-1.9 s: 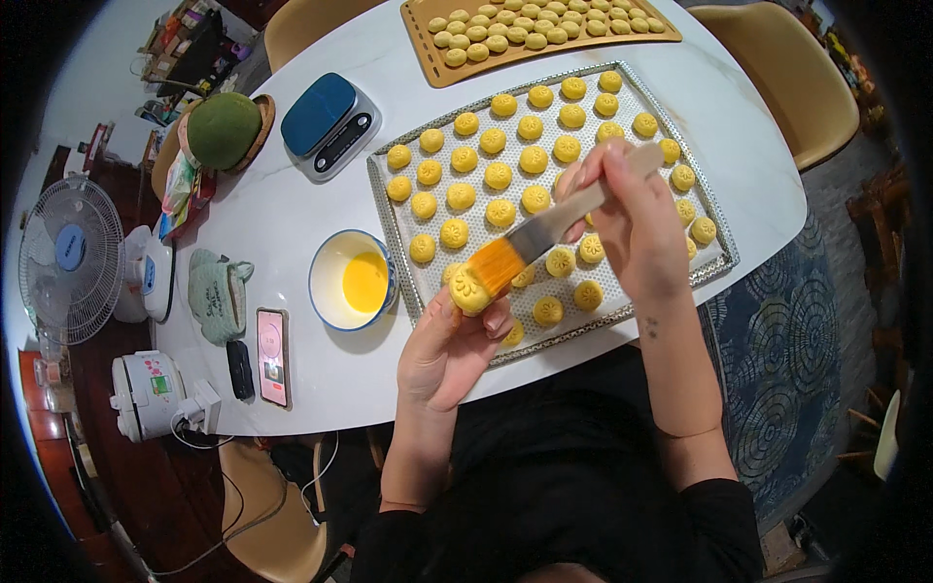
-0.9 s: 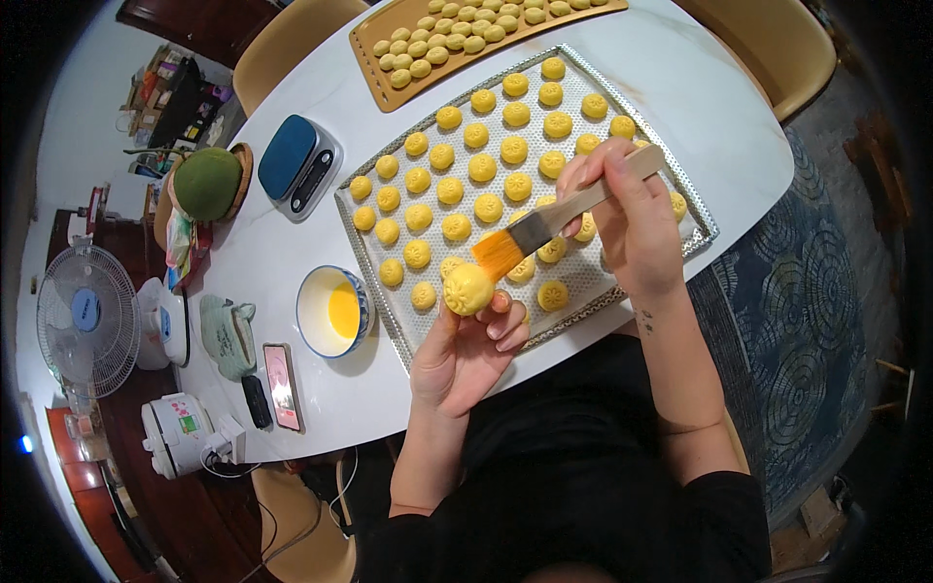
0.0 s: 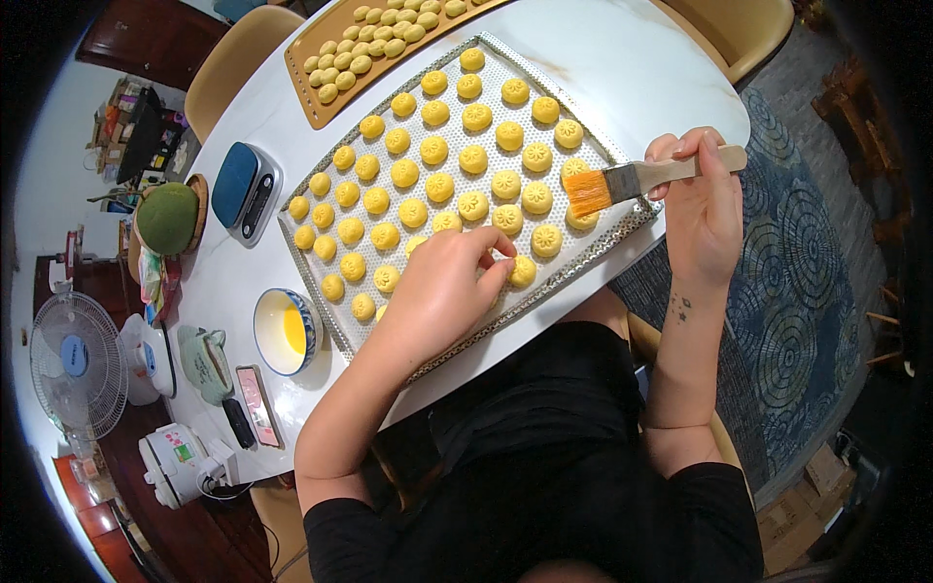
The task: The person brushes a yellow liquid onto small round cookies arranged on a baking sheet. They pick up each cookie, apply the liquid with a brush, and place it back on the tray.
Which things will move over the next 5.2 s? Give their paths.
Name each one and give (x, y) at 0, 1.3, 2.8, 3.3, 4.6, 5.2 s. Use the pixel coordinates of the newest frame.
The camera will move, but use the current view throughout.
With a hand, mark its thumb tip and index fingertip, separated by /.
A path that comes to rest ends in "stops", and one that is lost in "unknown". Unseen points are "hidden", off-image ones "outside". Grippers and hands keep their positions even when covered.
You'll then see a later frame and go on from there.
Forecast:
wooden-handled pastry brush: (652, 173) (276, 324) (359, 303) (373, 293) (404, 221) (435, 225)
round yellow cookie: (520, 271) (457, 302) hidden hidden hidden hidden
round yellow cookie: (547, 239) (348, 402) (333, 331) (356, 329) (386, 320) (375, 293)
left hand: (508, 266)/(502, 256) (347, 411)/(343, 374) (323, 355)/(339, 330) (360, 350)/(347, 316) (379, 346)/(353, 280) (350, 317)/(382, 276)
right hand: (715, 143)/(682, 153) (263, 324)/(274, 316) (371, 264)/(371, 281) (389, 241)/(385, 257) (401, 149)/(402, 176) (479, 152)/(459, 188)

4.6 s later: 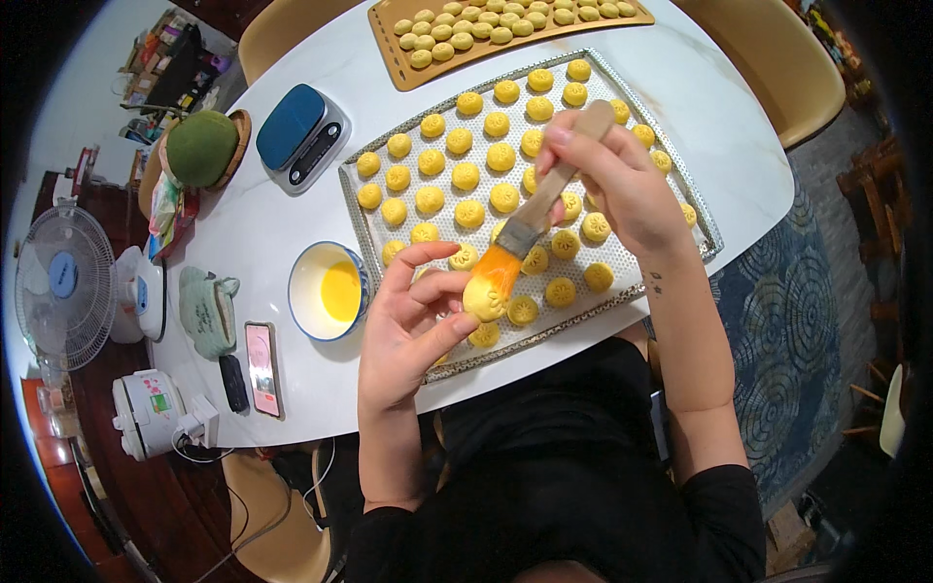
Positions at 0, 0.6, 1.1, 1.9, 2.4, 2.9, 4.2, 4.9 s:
wooden-handled pastry brush: (542, 200) (571, 213) (595, 211) (755, 217) (755, 218) (721, 175) (399, 210) (487, 253)
round yellow cookie: (485, 297) (478, 266) (508, 271) (643, 269) (630, 265) (630, 265) (630, 265) hidden
round yellow cookie: (660, 237) (660, 237) (660, 237) (660, 237) (660, 237) (657, 267) (372, 336) (408, 285)
left hand: (476, 323)/(448, 249) (447, 286)/(483, 251) (475, 280)/(523, 264) (641, 262)/(625, 253) (649, 240)/(638, 221) (650, 299)/(640, 254) (360, 353)/(373, 327) (386, 308)/(407, 287)
right hand: (564, 131)/(548, 156) (631, 159)/(601, 185) (650, 162)/(623, 183) (801, 213)/(778, 211) (799, 212)/(777, 210) (763, 164)/(739, 163) (399, 178)/(403, 188) (534, 218)/(511, 234)

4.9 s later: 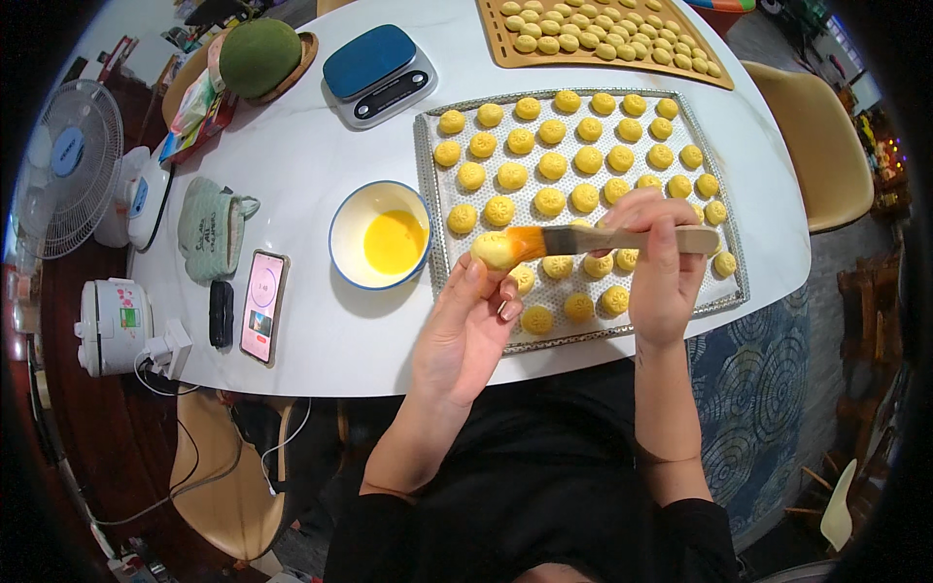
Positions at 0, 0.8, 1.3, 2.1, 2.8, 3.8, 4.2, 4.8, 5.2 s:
wooden-handled pastry brush: (605, 240) (653, 241) (646, 208) (658, 198) (703, 223) (803, 292) (801, 293) (775, 236) (414, 217)
round yellow cookie: (494, 251) (538, 259) (552, 291) (545, 254) (594, 254) (706, 286) stops
round yellow cookie: (725, 264) (725, 264) (725, 264) (725, 264) (725, 264) (725, 264) (725, 264) (695, 247) (480, 329)
left hand: (467, 267)/(487, 253) (535, 282)/(523, 243) (550, 311)/(546, 266) (515, 265)/(549, 238) (561, 252)/(603, 255) (711, 275)/(697, 264) (720, 264)/(712, 250) (697, 275)/(689, 235) (480, 349)/(472, 308)
right hand: (661, 223)/(631, 230) (716, 207)/(681, 219) (670, 144)/(645, 181) (708, 164)/(679, 179) (752, 199)/(725, 206) (833, 299)/(820, 290) (831, 300)/(817, 294) (811, 243)/(793, 235) (409, 209)/(420, 210)

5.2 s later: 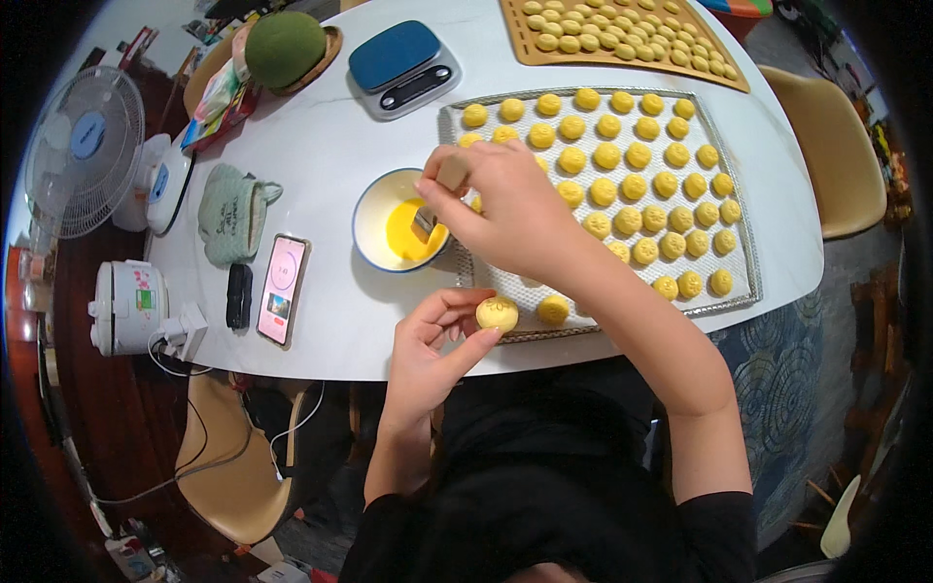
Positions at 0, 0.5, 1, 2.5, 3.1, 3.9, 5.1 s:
wooden-handled pastry brush: (437, 201) (485, 169) (530, 164) (640, 202) (657, 215) (710, 223) (819, 292)
round yellow cookie: (497, 315) (467, 308) (456, 279) (566, 279) (559, 245) (623, 249) (743, 288)
left hand: (497, 333)/(490, 294) (452, 322)/(464, 284) (429, 288)/(460, 270) (551, 295)/(548, 236) (534, 264)/(547, 222) (578, 243)/(625, 249) (745, 279)/(731, 269)
right hand: (433, 192)/(443, 195) (486, 141)/(488, 153) (551, 133)/(540, 150) (679, 140)/(652, 162) (713, 170)/(684, 184) (757, 195)/(734, 201) (845, 309)/(834, 296)

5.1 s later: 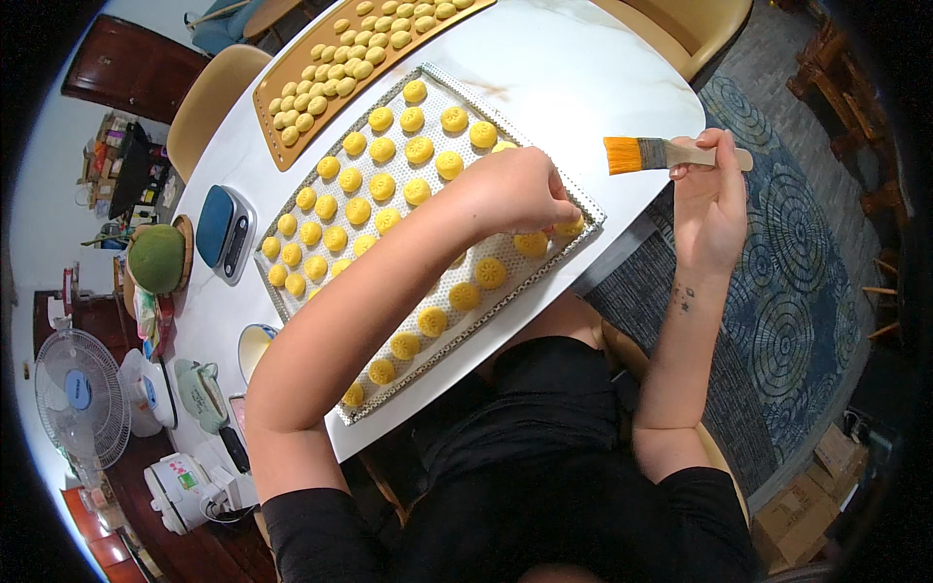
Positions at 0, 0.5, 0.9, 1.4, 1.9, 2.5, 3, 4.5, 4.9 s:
wooden-handled pastry brush: (676, 154) (644, 154) (399, 274) (321, 290) (266, 302) (247, 355) (261, 312) (327, 303) (298, 320)
round yellow cookie: hidden hidden hidden hidden (349, 349) (349, 349) (349, 349) (314, 365) (313, 365)
left hand: (569, 211)/(555, 207) (535, 138)/(523, 142) (229, 322)/(297, 147) (194, 378)/(215, 266) (211, 389)/(213, 337) (357, 365)/(337, 346) (363, 365)/(339, 342) (303, 386)/(311, 341) (316, 381)/(301, 348)
right hand: (734, 144)/(702, 143) (698, 136)/(659, 140) (380, 276)/(378, 258) (312, 315)/(312, 304) (257, 312)/(257, 297) (231, 356)/(251, 344) (240, 293)/(262, 300) (331, 240)/(328, 280) (284, 277)/(301, 303)

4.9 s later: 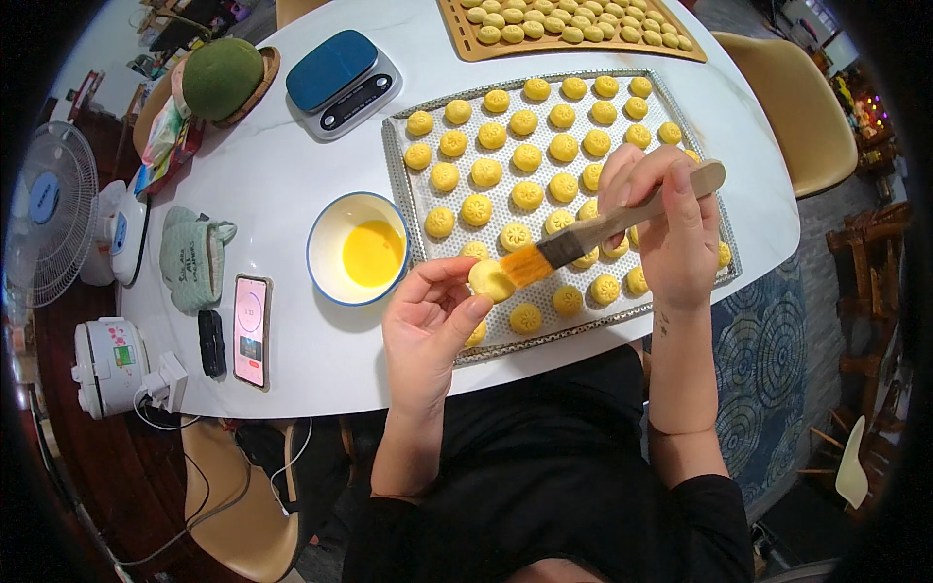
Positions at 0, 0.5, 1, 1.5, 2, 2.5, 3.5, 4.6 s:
wooden-handled pastry brush: (608, 223) (559, 203) (575, 213) (586, 224) (584, 203) (613, 231) (673, 204) (585, 171)
round yellow cookie: (491, 280) (503, 296) (494, 296) (491, 286) (496, 296) (503, 283) (486, 282) (490, 291)
left hand: (487, 302)/(468, 251) (491, 313)/(469, 248) (472, 311)/(469, 246) (457, 303)/(495, 263) (452, 296)/(505, 291) (457, 289)/(506, 281) (473, 292)/(473, 273) (470, 290)/(467, 252)
right hand: (661, 176)/(615, 208) (581, 121)/(557, 174) (618, 120)/(585, 167) (649, 160)/(602, 194) (636, 135)/(596, 176) (681, 161)/(627, 203) (729, 164)/(690, 184) (630, 122)/(591, 145)

